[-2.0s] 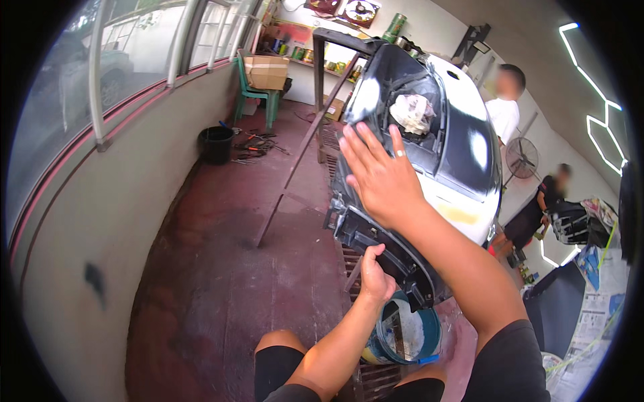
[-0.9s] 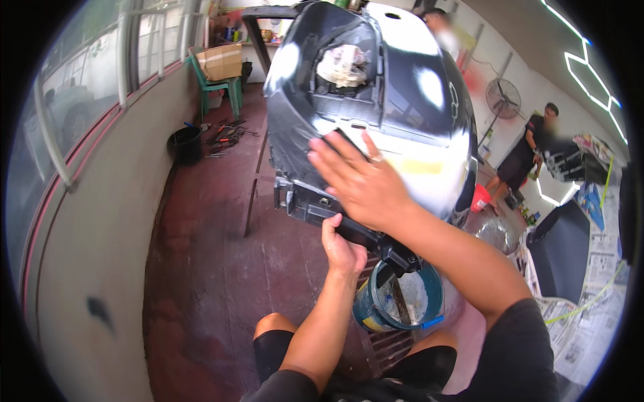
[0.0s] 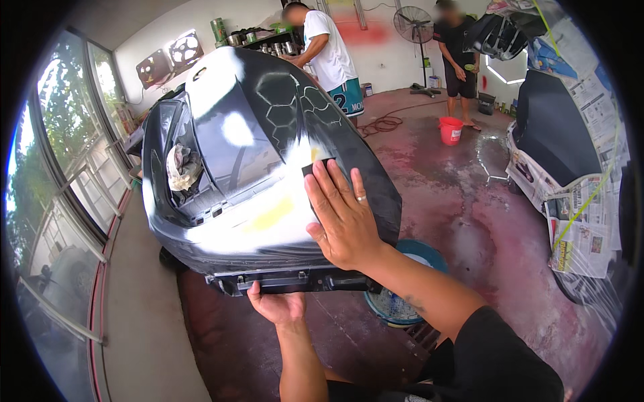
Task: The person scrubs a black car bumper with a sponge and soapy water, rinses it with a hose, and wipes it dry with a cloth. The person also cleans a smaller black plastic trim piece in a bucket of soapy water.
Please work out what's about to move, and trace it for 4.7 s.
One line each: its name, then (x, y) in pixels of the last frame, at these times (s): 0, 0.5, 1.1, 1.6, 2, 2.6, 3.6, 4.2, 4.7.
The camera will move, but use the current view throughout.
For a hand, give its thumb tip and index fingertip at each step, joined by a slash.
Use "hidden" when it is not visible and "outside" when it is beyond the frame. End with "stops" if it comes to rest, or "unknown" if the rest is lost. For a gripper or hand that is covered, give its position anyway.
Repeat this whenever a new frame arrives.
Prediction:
black sandpaper sheet: (321, 173) (417, 273) (400, 288) (398, 289) (401, 291) (396, 292) (415, 225) (336, 173) (338, 180)
left hand: (254, 281)/(260, 252) (254, 279)/(263, 256) (315, 202)/(307, 158) (319, 189)/(308, 149) (333, 210)/(323, 164) (322, 207)/(310, 167) (330, 296)/(316, 300) (290, 272)/(302, 257) (290, 268)/(305, 253)
right hand: (307, 230)/(308, 181) (414, 279)/(414, 264) (400, 299)/(398, 290) (399, 295)/(396, 287) (400, 294)/(397, 287) (396, 295)/(393, 290) (420, 243)/(416, 221) (329, 216)/(325, 177) (336, 223)/(328, 187)

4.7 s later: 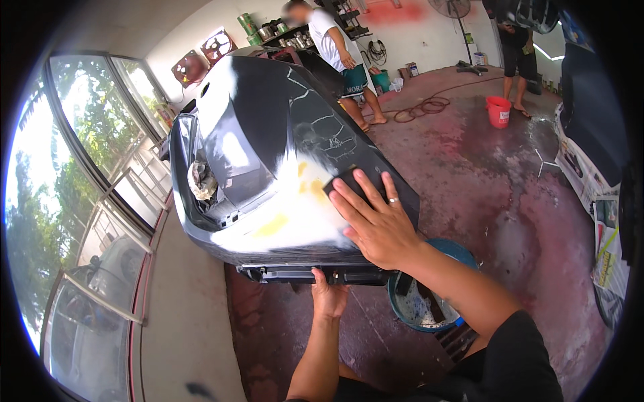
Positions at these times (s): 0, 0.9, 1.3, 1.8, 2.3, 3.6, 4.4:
black sandpaper sheet: (346, 186) (317, 153) (323, 157) (357, 195) (393, 238) (355, 280) hidden
left hand: (310, 268)/(329, 252) (309, 269)/(330, 253) (310, 267)/(331, 252) (307, 270)/(329, 253) (311, 267)/(331, 249) (317, 268)/(331, 254) (333, 232)/(292, 208)
right hand: (345, 230)/(334, 194) (319, 208)/(311, 166) (322, 207)/(316, 166) (334, 206)/(335, 167) (380, 239)/(385, 206) (371, 298)/(362, 268) (438, 305)/(435, 298)

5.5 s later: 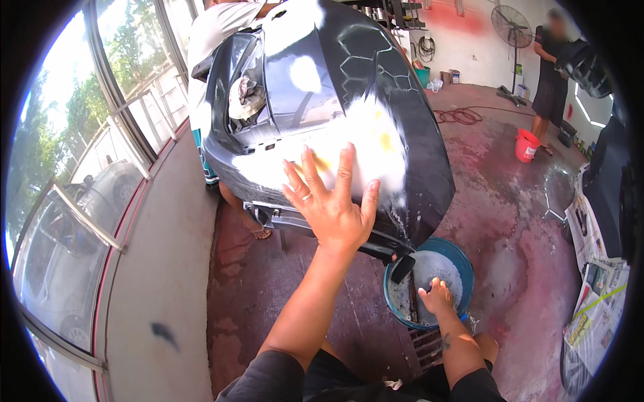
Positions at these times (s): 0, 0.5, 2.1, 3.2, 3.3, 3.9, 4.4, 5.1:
yellow and black sanding sponge: hidden hidden hidden (409, 155) (386, 154) (388, 151) (384, 153) (484, 252)
left hand: (371, 181)/(346, 146) (382, 177)/(330, 142) (329, 181)/(302, 155) (317, 220)/(337, 212) (317, 220)/(337, 212) (316, 222)/(334, 212) (319, 223)/(336, 214) (325, 224)/(344, 215)
right hand: (427, 294)/(434, 284) (424, 303)/(436, 293) (427, 305)/(433, 299) (444, 180)/(412, 137) (425, 163)/(377, 123) (415, 161)/(373, 124) (411, 156)/(368, 124) (488, 254)/(490, 252)

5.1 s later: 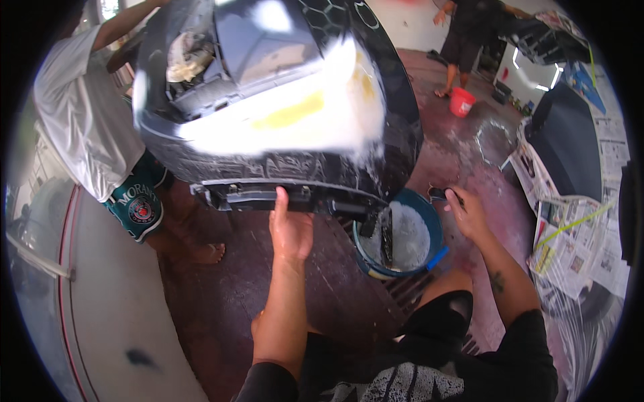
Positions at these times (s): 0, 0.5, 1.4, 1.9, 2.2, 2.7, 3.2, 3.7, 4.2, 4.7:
yellow and black sanding sponge: (441, 194) (417, 235) hidden hidden hidden hidden hidden hidden hidden hidden
blue cloth: hidden hidden (391, 250) (410, 227) (411, 230) (405, 227) (413, 224) (394, 222) (396, 223) (446, 180)
left hand: (276, 190)/(293, 177) (262, 188)/(278, 175) (398, 257)/(392, 234) (399, 248)/(387, 243) (397, 246)/(386, 239) (366, 237)/(349, 241) (393, 212)/(385, 223) (361, 240)/(369, 249) (361, 225)/(375, 222) (375, 225)/(381, 240)
right hand: (447, 196)/(447, 194) (401, 255)/(397, 251) (401, 250)/(392, 240) (436, 209)/(431, 202) (437, 204)/(430, 201) (430, 197)/(425, 192) (428, 204)/(420, 191) (383, 207)/(391, 194) (421, 191)/(423, 200) (453, 120)/(445, 135)

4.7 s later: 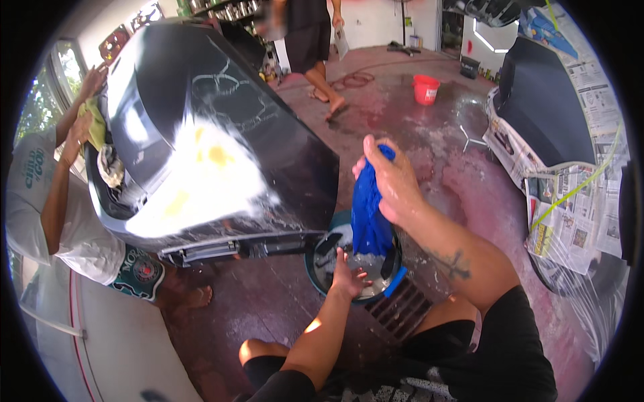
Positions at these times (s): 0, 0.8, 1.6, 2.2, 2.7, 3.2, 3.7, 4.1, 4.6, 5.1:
blue cloth: (371, 206) (358, 179) (361, 255) (354, 263) (337, 271) (360, 260) (356, 261) (347, 259) (334, 250) (370, 214)
left hand: (340, 248)/(354, 259) (356, 260)/(353, 253) (347, 239)/(354, 244) (336, 248)/(346, 252) (327, 247)/(338, 253) (340, 239)/(343, 246) (375, 256)/(367, 261) (378, 287)/(382, 282) (374, 283)/(384, 274) (357, 283)/(351, 216)
right hand: (366, 137)/(363, 154) (377, 92)/(367, 113) (359, 239)/(357, 235) (343, 275)/(350, 260) (323, 288)/(328, 281) (376, 243)/(379, 246) (339, 235)/(335, 240) (328, 267)/(328, 268) (329, 251)/(328, 249) (369, 159)/(371, 165)

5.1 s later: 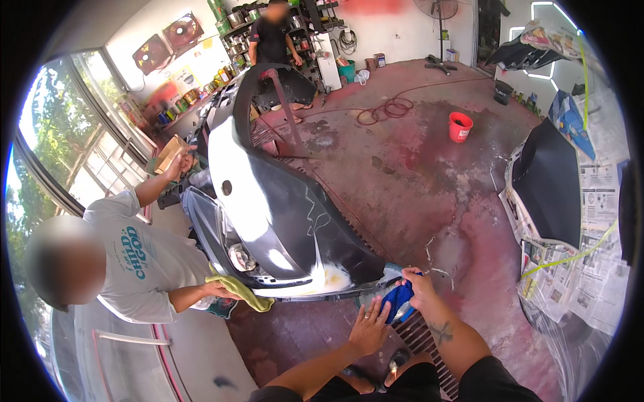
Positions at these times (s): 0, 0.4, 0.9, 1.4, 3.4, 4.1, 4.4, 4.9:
blue cloth: (397, 299) (382, 326) (359, 350) (458, 327) (309, 316) (285, 380) (297, 397) hidden
left hand: (388, 326)/(390, 302) (361, 293)/(383, 298) (370, 314)/(373, 302) (506, 322)/(489, 316) (329, 327)/(335, 314) (293, 391)/(288, 380) outside/(301, 396) (317, 382)/(312, 373)
right hand: (403, 270)/(403, 273) (361, 366)/(355, 358) (335, 398)/(337, 395) (474, 243)/(439, 237) outside outside (434, 339)/(435, 340) (399, 298)/(397, 302)

